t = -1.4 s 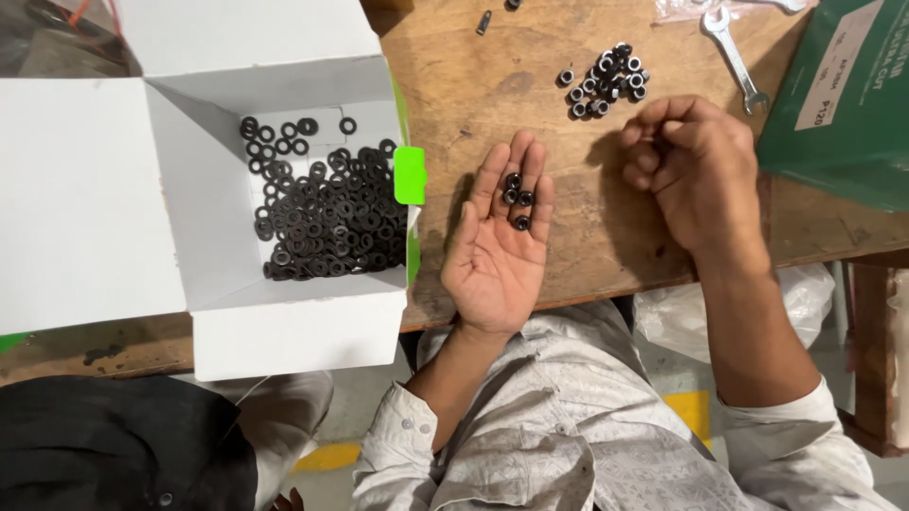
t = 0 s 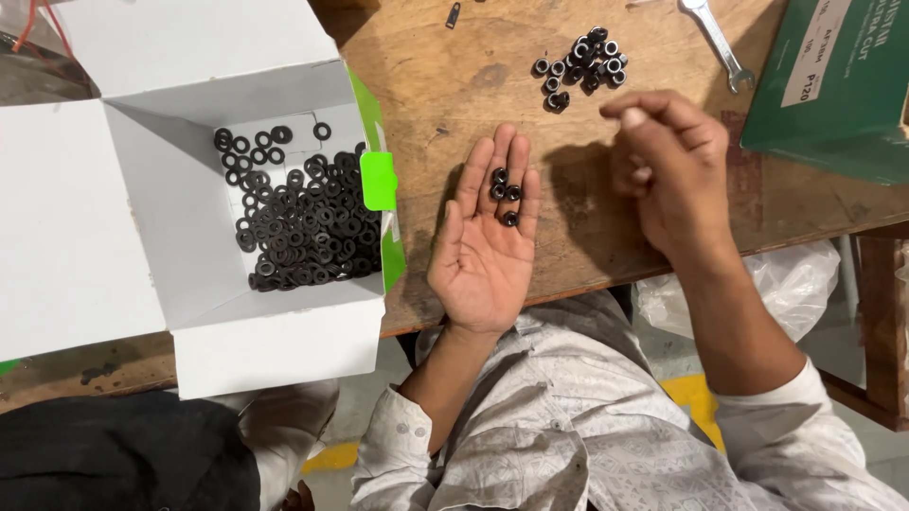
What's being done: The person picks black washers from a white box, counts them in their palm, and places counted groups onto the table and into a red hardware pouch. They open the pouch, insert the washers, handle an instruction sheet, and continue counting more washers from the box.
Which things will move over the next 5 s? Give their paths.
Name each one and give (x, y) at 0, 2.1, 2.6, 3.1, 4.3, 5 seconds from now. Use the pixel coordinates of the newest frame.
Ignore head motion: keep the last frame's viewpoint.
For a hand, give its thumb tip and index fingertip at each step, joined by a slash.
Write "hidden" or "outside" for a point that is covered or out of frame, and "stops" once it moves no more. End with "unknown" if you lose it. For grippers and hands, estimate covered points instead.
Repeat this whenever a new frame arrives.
left hand: (452, 200)/(488, 138) (494, 157)/(521, 211) (503, 141)/(527, 197) (504, 138)/(531, 194) (497, 164)/(524, 215) (477, 207)/(513, 207)

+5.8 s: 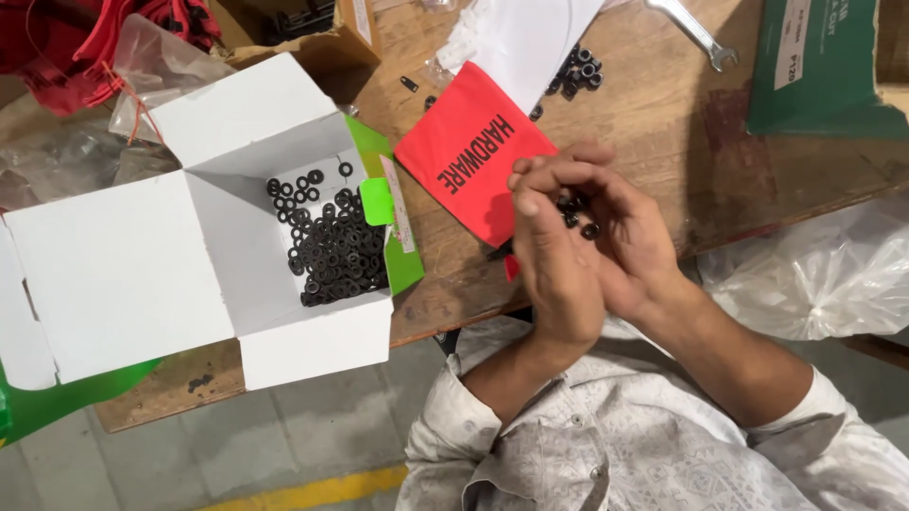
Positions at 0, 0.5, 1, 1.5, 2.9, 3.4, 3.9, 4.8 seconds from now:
handful of black nuts: (574, 213) (627, 184) (617, 182) (611, 182) (585, 185) (578, 191) (585, 225) hidden
red HARDWARE zip pouch: (476, 153) (496, 137) (488, 125) (480, 123) (468, 130) (462, 134) (471, 134) (588, 94)
left hand: (529, 201)/(591, 184) (545, 203)/(525, 178) (531, 193)/(519, 183) (527, 192)/(513, 184) (512, 202)/(505, 187) (509, 206)/(500, 192) (509, 191)/(499, 184) (586, 148)/(577, 139)
right hand: (603, 167)/(558, 165) (739, 115)/(606, 127) (735, 118)/(599, 123) (729, 117)/(591, 121) (695, 117)/(562, 131) (682, 122)/(553, 138) (645, 155)/(552, 183) (686, 78)/(570, 93)

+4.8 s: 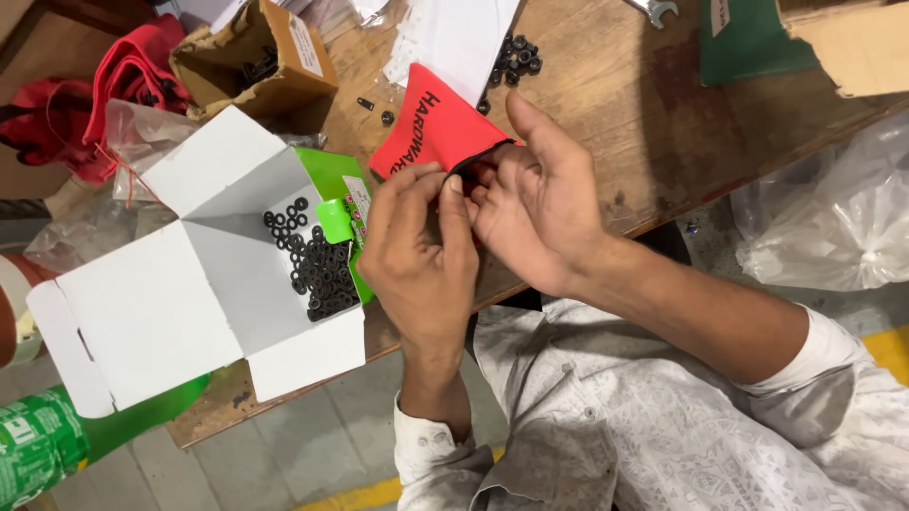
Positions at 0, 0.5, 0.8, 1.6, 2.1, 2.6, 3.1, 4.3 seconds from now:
red HARDWARE zip pouch: (438, 135) (429, 144) (417, 170) (419, 192) (425, 197) (409, 202) (417, 197) (385, 205)
small silver wrench: (653, 9) (653, 9) (653, 9) (592, 31) (495, 212) hidden hidden hidden
clear packet with blank white paper: (457, 43) (457, 43) (457, 43) (457, 43) (457, 43) (457, 43) (457, 43) (434, 185)
left hand: (450, 181)/(440, 175) (440, 191)/(430, 185) (441, 204)/(429, 200) (390, 207)/(375, 200) (404, 217)/(386, 207) (404, 222)/(387, 210) (425, 233)/(409, 223) (411, 206)/(413, 178)
right hand: (530, 95)/(440, 132) (506, 154)/(463, 152) (541, 109)/(530, 73) (591, 68)/(616, 55) (516, 235)/(489, 218) (492, 224)/(456, 183) (513, 221)/(513, 174) (424, 163)/(419, 152)

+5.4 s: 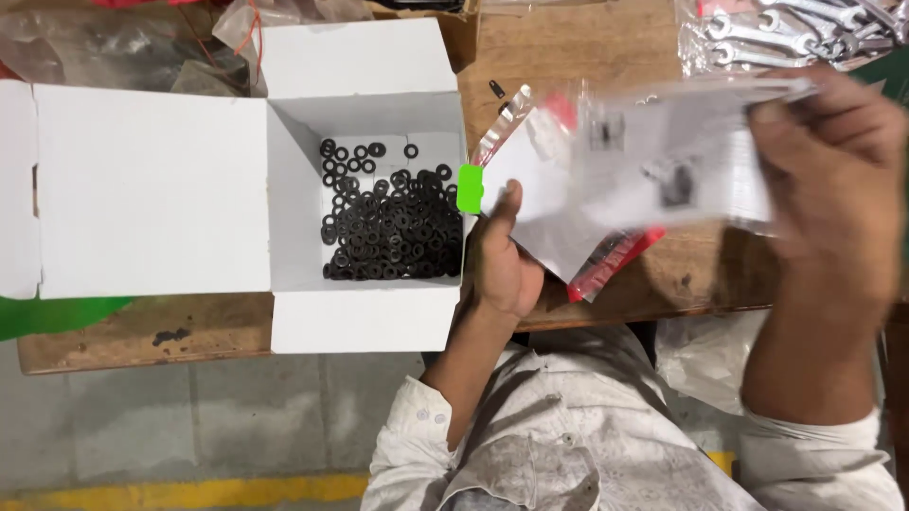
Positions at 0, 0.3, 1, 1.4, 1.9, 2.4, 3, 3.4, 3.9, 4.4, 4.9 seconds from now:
red HARDWARE zip pouch: (611, 258) (611, 258) (611, 258) (611, 258) (611, 258) (611, 258) (666, 166) (708, 165) (731, 184) (718, 179) (683, 180)
clear packet with blank white paper: (537, 192) (561, 232) (568, 200) (624, 266) (626, 281) (652, 332) (683, 278) (635, 292) (639, 281) (666, 266) (657, 257)
printed instruction sheet in plastic sleeve: (682, 156) (578, 150) (573, 182) (621, 243) (627, 267) (655, 322) (695, 270) (637, 282) (641, 271) (671, 257) (659, 249)
left hand: (513, 195)/(528, 169) (482, 189)/(522, 156) (562, 215)/(555, 160) (596, 247)/(603, 203) (579, 270)/(594, 261) (576, 291)/(601, 300) (611, 226)/(606, 211) (623, 228)/(621, 211) (650, 253)/(655, 234) (644, 242)/(648, 224) (634, 240)/(637, 223)
right hand: (765, 98)/(765, 83) (657, 156)/(657, 155) (640, 215)/(649, 173) (660, 214)/(643, 183) (705, 273)/(666, 265) (657, 341)/(644, 278) (714, 280)/(741, 231) (638, 274)/(654, 236) (627, 246)/(652, 228) (663, 281)/(687, 213) (644, 295)/(636, 230)

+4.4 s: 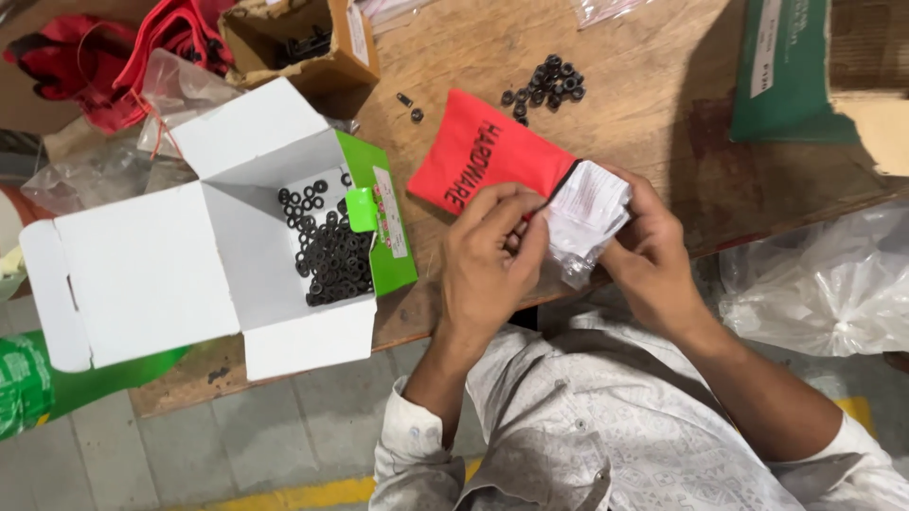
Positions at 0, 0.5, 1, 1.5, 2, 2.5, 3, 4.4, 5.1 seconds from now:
red HARDWARE zip pouch: (486, 159) (474, 165) (478, 170) (489, 188) (473, 197) (474, 195) (468, 198) (463, 197) (453, 201)
clear packet with blank white paper: (582, 224) (563, 220) hidden hidden hidden hidden hidden hidden hidden
printed instruction sheet in plastic sleeve: (585, 214) (565, 212) hidden hidden hidden hidden hidden (500, 224) (476, 228)
left hand: (540, 212)/(536, 195) (533, 212)/(529, 196) (546, 214)/(547, 198) (541, 219)/(527, 159) (490, 261)/(467, 225) (482, 277)/(471, 249) (479, 277)/(464, 246) (470, 283)/(462, 261) (463, 253)/(414, 215)
right hand: (582, 240)/(591, 169) (558, 259)/(545, 199) (554, 206)/(555, 196) (601, 197)/(588, 173) (533, 289)/(499, 264) (526, 291)/(502, 269) (517, 284)/(494, 266) (497, 283)/(501, 254) (534, 238)/(479, 203)

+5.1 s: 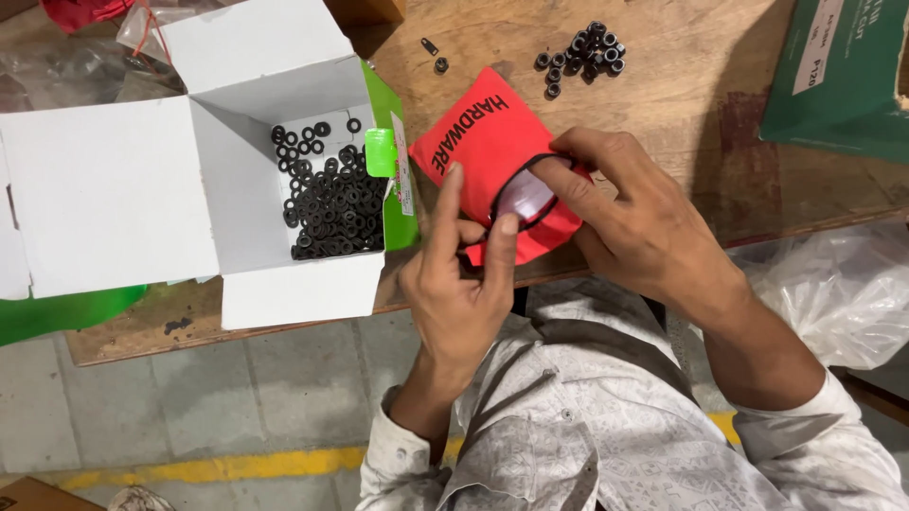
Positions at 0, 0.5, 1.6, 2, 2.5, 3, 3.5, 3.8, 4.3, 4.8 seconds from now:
red HARDWARE zip pouch: (497, 163) (500, 158) (478, 161) (503, 164) (520, 158) (509, 166) (502, 155) (500, 141) (496, 112) (522, 105)
clear packet with blank white paper: hidden hidden (562, 249) (693, 61) (714, 78) stops
printed instruction sheet in plastic sleeve: (525, 196) (535, 190) (564, 237) (693, 54) (709, 82) stops
left hand: (506, 222)/(458, 170) (509, 199)/(503, 183) (487, 172)/(479, 117) (562, 228)/(538, 175) (505, 175)/(499, 157) (479, 178)/(476, 166) (487, 187)/(491, 171) (546, 214)/(546, 183) (563, 209)/(561, 197) (587, 207)/(580, 207)
right hand: (579, 217)/(536, 168) (570, 217)/(535, 160) (603, 249)/(597, 230) (758, 90)/(776, 48) (699, 183)/(691, 118) (558, 217)/(551, 194) (556, 214)/(555, 190) (601, 207)/(575, 190) (405, 205)/(334, 225) (361, 220)/(361, 218)

